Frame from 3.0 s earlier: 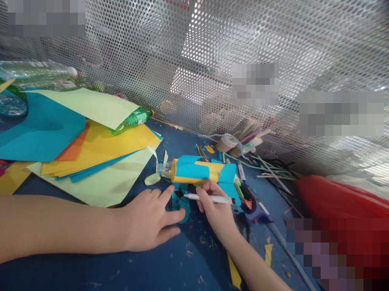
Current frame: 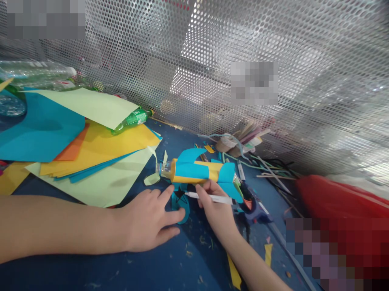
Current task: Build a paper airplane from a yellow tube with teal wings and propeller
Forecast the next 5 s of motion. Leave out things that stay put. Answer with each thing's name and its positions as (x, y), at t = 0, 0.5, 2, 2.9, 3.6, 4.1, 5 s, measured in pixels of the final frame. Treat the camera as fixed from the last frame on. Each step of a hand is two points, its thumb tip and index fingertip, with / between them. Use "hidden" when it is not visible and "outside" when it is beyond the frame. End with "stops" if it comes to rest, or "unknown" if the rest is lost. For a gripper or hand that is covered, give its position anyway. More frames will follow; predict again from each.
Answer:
right hand: (197, 184)/(205, 197) (197, 183)/(205, 197) (198, 183)/(207, 197) (189, 187)/(200, 199) stops

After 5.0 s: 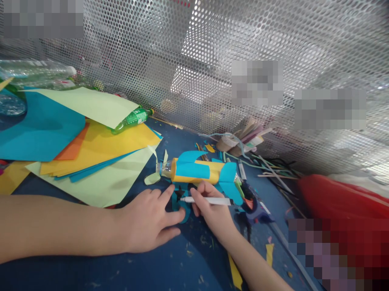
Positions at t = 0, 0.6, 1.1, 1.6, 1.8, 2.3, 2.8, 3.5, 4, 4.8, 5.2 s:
white marker pen: (207, 200) (207, 200) (207, 201) (207, 200) (208, 200) (219, 202) (212, 198) stops
right hand: (190, 187)/(201, 200) (191, 186)/(201, 199) (190, 187)/(200, 199) (192, 187)/(202, 199) (192, 186)/(202, 198) (198, 184)/(201, 197) (192, 186)/(203, 196) stops

